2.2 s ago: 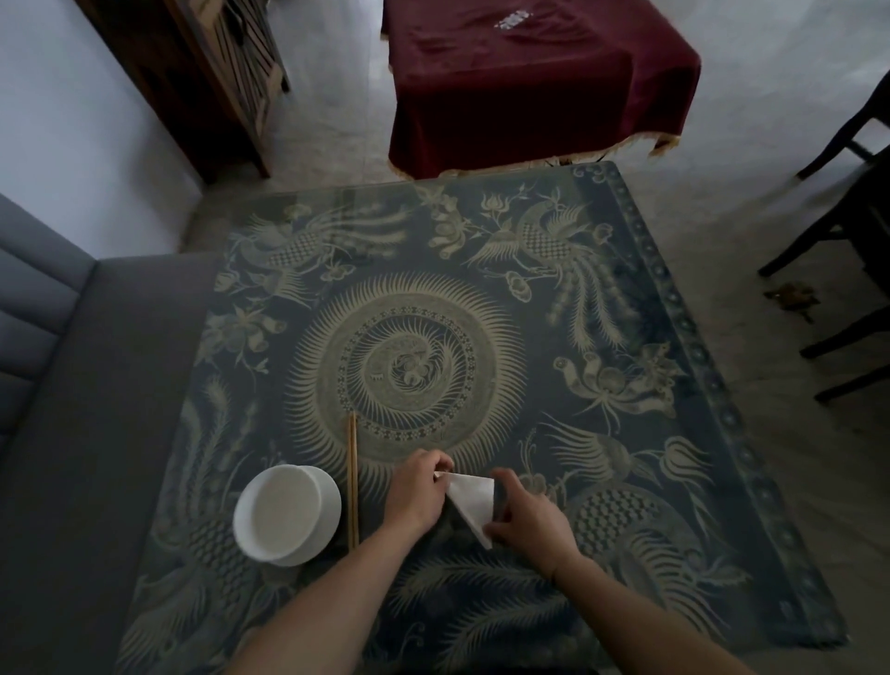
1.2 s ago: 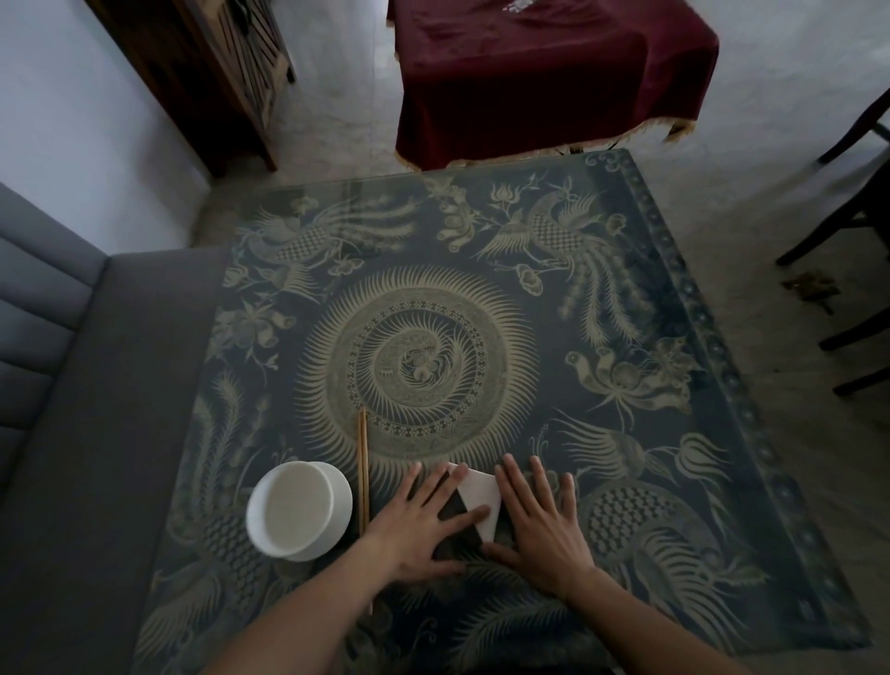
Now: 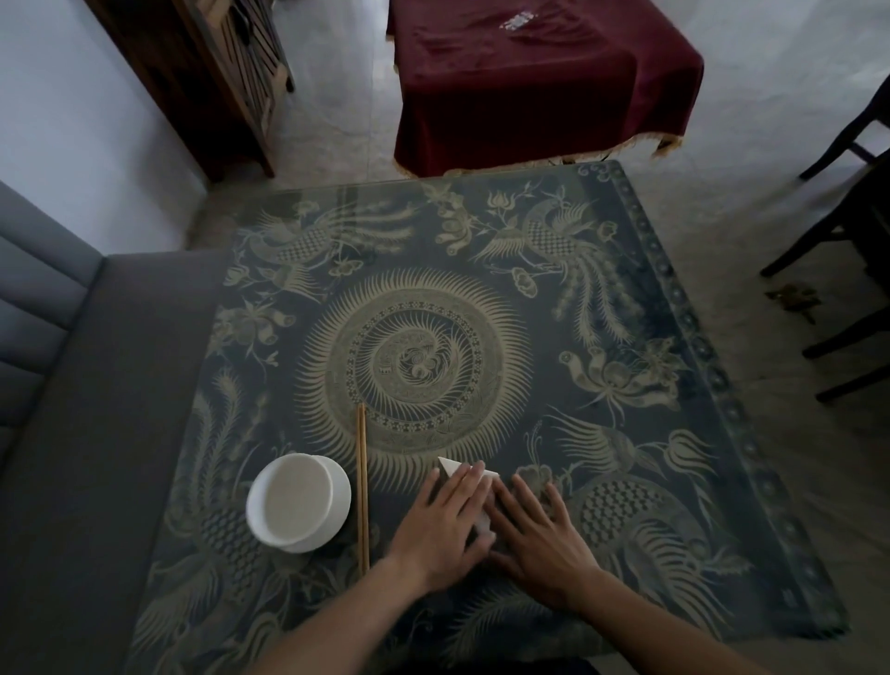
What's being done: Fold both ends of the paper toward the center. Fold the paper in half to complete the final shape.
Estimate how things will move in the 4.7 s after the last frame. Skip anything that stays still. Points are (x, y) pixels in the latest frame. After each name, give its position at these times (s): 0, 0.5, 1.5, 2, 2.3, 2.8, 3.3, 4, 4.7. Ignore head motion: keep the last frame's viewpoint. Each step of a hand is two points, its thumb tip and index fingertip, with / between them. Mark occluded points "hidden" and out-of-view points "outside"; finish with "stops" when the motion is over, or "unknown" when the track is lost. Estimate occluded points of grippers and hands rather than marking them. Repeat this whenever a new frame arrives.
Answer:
folded white paper napkin: (478, 490) (473, 491) (477, 490) (476, 493) (471, 499) (471, 469) (467, 511) (463, 505) (460, 507)
left hand: (492, 530)/(485, 474) (451, 501)/(441, 454) (466, 470)/(448, 450) (465, 472)/(465, 459) (469, 486)/(471, 476) (468, 458)/(470, 451) (467, 543)/(473, 534) (457, 494)/(449, 495) (453, 501)/(442, 492)
right hand: (488, 554)/(493, 500) (489, 564)/(483, 510) (496, 569)/(483, 514) (488, 554)/(478, 503) (484, 547)/(477, 499) (496, 470)/(494, 443) (496, 547)/(494, 528) (479, 500)/(493, 504) (482, 513)/(489, 502)

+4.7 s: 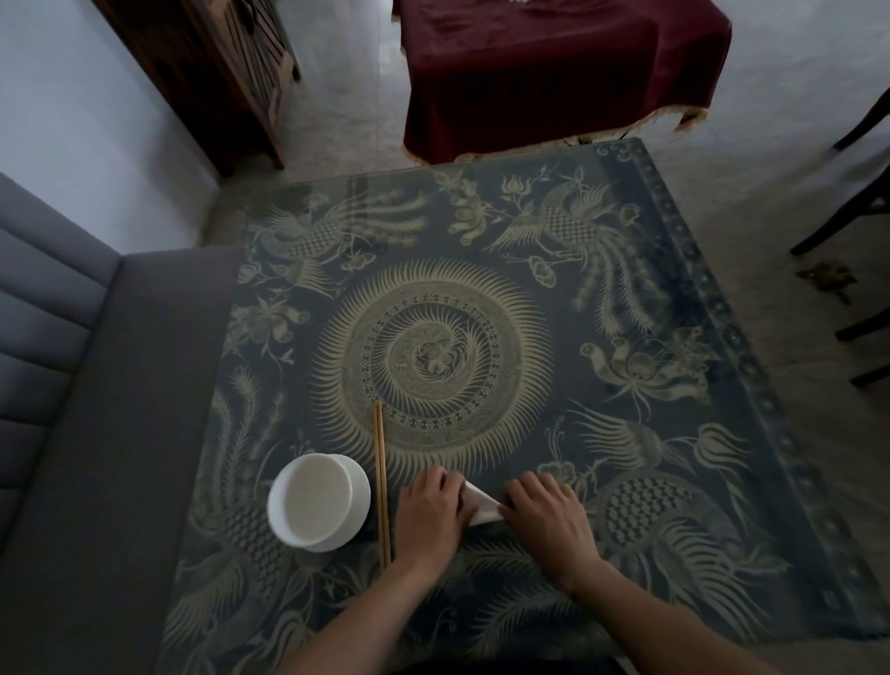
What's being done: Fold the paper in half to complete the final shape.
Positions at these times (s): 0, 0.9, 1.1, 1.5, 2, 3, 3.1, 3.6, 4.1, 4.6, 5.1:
left hand: (473, 499)/(462, 490) (469, 560)/(469, 507) (473, 572)/(485, 512) (461, 576)/(478, 514) (452, 558)/(473, 506) (461, 564)/(481, 504) (456, 566)/(479, 507) (445, 561)/(479, 508) (442, 560)/(481, 507) (456, 532)/(474, 483) (470, 522)/(478, 488)
right hand: (503, 511)/(510, 500) (529, 587)/(512, 528) (524, 594)/(510, 523) (519, 592)/(507, 524) (511, 576)/(495, 513) (509, 596)/(501, 533) (510, 595)/(500, 532) (514, 589)/(505, 530) (513, 585)/(503, 528) (516, 569)/(503, 515) (500, 540)/(497, 508)

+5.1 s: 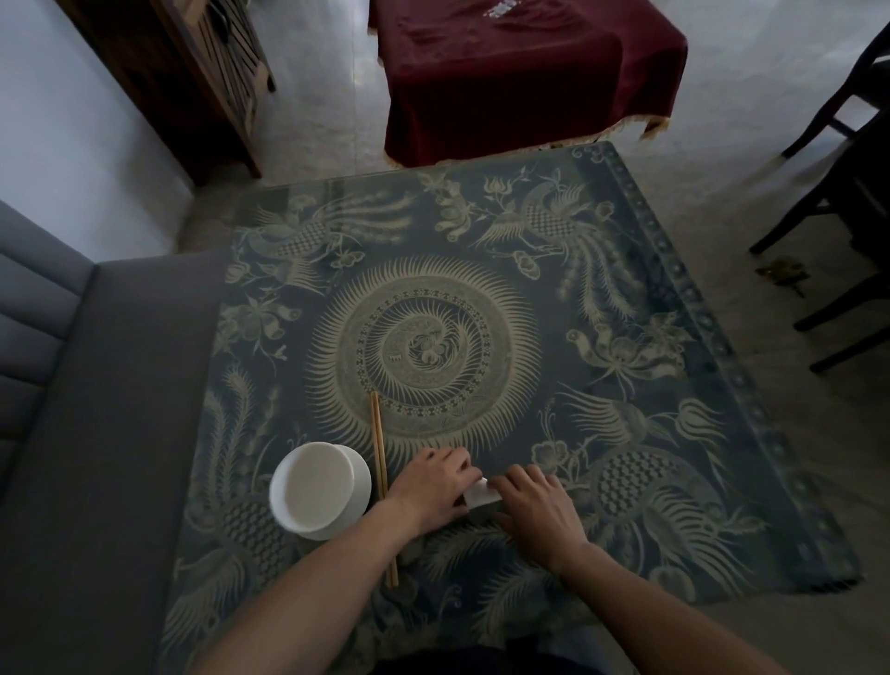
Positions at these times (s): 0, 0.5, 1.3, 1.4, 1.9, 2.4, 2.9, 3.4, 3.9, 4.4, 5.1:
folded white paper napkin: (481, 493) (481, 476) (441, 494) (438, 494) (425, 479) (423, 475) stops
left hand: (470, 502)/(476, 470) (475, 474)/(471, 472) (437, 476)/(434, 468) (435, 476)/(434, 467) (411, 451)/(414, 444) (410, 439)/(416, 438) (419, 435)/(418, 433) (415, 443)/(420, 441) (391, 505)/(428, 468) (403, 524)/(430, 471) (396, 531)/(430, 470)
right hand: (500, 518)/(496, 487) (496, 486)/(501, 486) (447, 479)/(449, 476) (447, 489)/(448, 487) (437, 468)/(442, 484) (432, 459)/(448, 477) (428, 456)/(447, 461) (452, 503)/(437, 475) (462, 527)/(445, 478) (453, 517)/(441, 471) (448, 520)/(432, 465)

